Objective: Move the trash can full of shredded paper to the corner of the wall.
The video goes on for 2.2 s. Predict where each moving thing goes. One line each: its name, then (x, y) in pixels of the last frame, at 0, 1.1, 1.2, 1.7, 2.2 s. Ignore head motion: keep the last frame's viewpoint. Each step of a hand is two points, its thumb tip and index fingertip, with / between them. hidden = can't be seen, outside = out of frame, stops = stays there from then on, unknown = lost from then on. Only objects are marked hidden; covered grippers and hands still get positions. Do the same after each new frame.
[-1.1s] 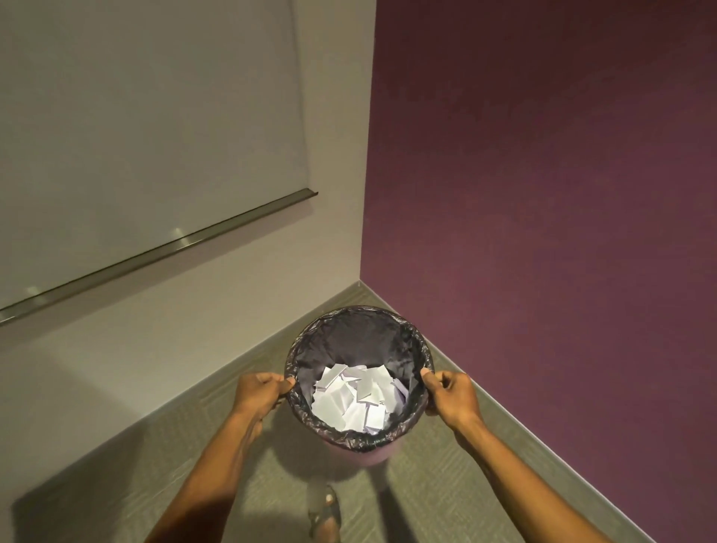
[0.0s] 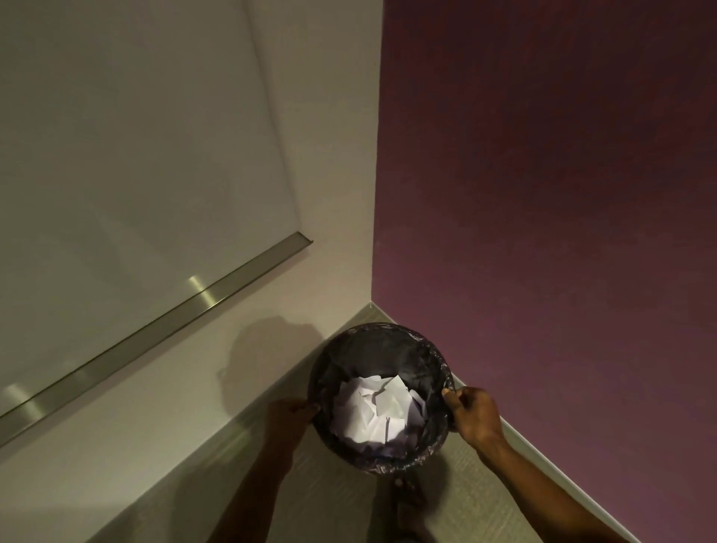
round trash can with black liner and paper scraps: (380, 399) (369, 365) stops
left hand: (317, 412)/(317, 413) (336, 377)/(333, 381) (337, 376)/(334, 381) (345, 369)/(338, 384) (350, 370)/(341, 360)
right hand: (442, 391)/(443, 411) (406, 365)/(412, 374) (406, 365)/(411, 373) (406, 369)/(411, 375) (391, 365)/(399, 359)

